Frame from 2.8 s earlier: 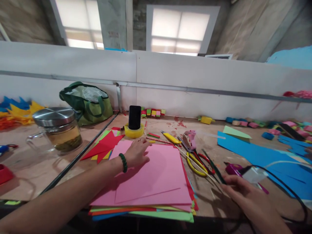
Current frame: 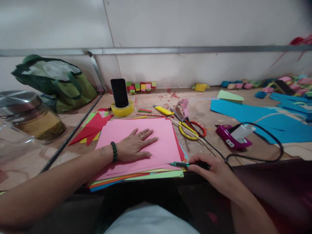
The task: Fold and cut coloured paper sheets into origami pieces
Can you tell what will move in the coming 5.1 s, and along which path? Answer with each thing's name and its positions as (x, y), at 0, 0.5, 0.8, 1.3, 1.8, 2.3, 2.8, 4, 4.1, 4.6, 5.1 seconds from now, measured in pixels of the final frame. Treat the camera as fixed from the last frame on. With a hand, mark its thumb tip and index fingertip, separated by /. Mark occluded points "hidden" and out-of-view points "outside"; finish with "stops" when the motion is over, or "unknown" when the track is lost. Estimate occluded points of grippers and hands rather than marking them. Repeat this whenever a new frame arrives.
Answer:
green craft knife: (190, 165) (194, 160) (192, 160) (191, 159) (187, 161) (180, 166) (180, 164) (169, 165) (170, 167) (183, 166) (194, 159)
right hand: (190, 165)/(190, 167) (194, 161)/(194, 161) (192, 161)/(194, 161) (191, 160)/(192, 160) (188, 162)/(187, 163) (181, 165)/(181, 166) (182, 164)/(182, 164) (173, 165)/(173, 167) (172, 166)/(172, 168) (188, 170)/(188, 168) (201, 162)/(200, 160)

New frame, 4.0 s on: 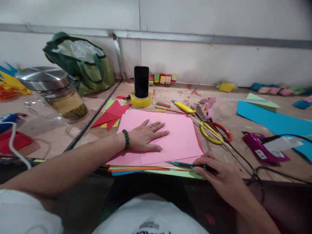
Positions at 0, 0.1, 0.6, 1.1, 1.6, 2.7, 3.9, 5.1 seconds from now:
green craft knife: (191, 166) (192, 168) (209, 171) (222, 165) (231, 167) (195, 167) (184, 166) (171, 168)
right hand: (197, 167)/(196, 169) (196, 168)/(195, 170) (216, 176)/(214, 174) (233, 171)/(230, 168) (243, 174)/(241, 170) (198, 167)/(196, 167) (188, 166)/(184, 166) (176, 167)/(174, 168)

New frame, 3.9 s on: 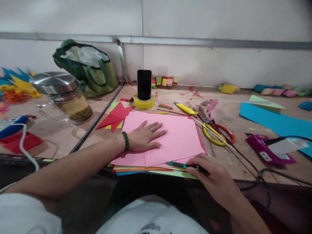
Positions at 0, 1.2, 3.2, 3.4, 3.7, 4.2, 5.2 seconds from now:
green craft knife: (186, 166) (173, 169) (211, 142) stops
small pink paper sheet: (172, 139) (172, 139) (164, 125) (164, 128) (164, 132) (158, 126) (167, 131)
left hand: (162, 147)/(168, 132) (159, 151)/(167, 136) (145, 113)/(144, 119) unknown
right hand: (190, 167)/(187, 167) (178, 167)/(176, 168) unknown

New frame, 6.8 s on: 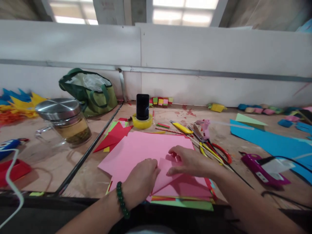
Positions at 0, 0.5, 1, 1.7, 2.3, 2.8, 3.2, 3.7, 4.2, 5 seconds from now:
small pink paper sheet: (165, 173) (161, 166) (160, 155) (156, 167) (156, 173) (156, 173) (156, 173) (156, 175) (156, 170) (164, 163)
left hand: (157, 168)/(156, 174) (159, 160)/(156, 167) (156, 142)/(153, 130) (153, 148)/(155, 148) (156, 155)/(155, 156) (157, 155)/(154, 157) (156, 155)/(155, 156) (160, 161)/(159, 157) (157, 152)/(154, 154) (159, 145)/(153, 151)
right hand: (169, 173)/(170, 155) (164, 162)/(174, 161) (168, 151)/(177, 157) (162, 160)/(174, 168) (160, 164)/(175, 170) (160, 164)/(174, 171) (161, 163)/(173, 170) (159, 164)/(169, 172) (165, 160)/(173, 169) (189, 142)/(186, 144)

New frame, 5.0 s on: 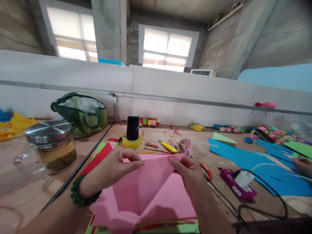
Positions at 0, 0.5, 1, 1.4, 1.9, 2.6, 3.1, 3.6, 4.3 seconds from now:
small pink paper sheet: (149, 181) (145, 188) (146, 194) (144, 195) (143, 198) (140, 183) (141, 182) (146, 184) (152, 179)
left hand: (144, 163)/(140, 169) (144, 167)/(139, 173) (143, 174)/(137, 181) (141, 176)/(137, 182) (143, 174)/(140, 180) (144, 162)/(141, 165) (141, 169)/(140, 171) (149, 171)/(157, 178) (146, 205)/(150, 200)
right hand: (169, 159)/(167, 161) (174, 160)/(173, 163) (181, 163)/(178, 166) (184, 164)/(182, 162) (184, 164)/(183, 162) (169, 154)/(172, 159) (166, 166)/(169, 168) (167, 166)/(169, 164) (167, 166)/(169, 164)

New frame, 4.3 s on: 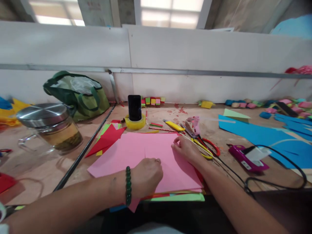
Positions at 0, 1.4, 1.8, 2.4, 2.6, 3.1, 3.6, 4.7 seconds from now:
small pink paper sheet: (158, 156) (159, 160) (159, 157) (150, 148) (146, 142) (155, 176) (153, 159) (151, 160)
left hand: (154, 179)/(157, 175) (133, 200)/(149, 184) (133, 202)/(149, 185) (136, 198)/(145, 177) (129, 169)/(118, 145) (129, 181)/(145, 176) (138, 162)/(129, 169) (138, 162)/(130, 169)
right hand: (173, 144)/(175, 143) (173, 147)/(180, 148) (172, 138)/(173, 136) (152, 152)/(159, 144) (155, 139)/(165, 136) (173, 174)/(163, 172) (166, 160)/(175, 167) (165, 161)/(171, 165)

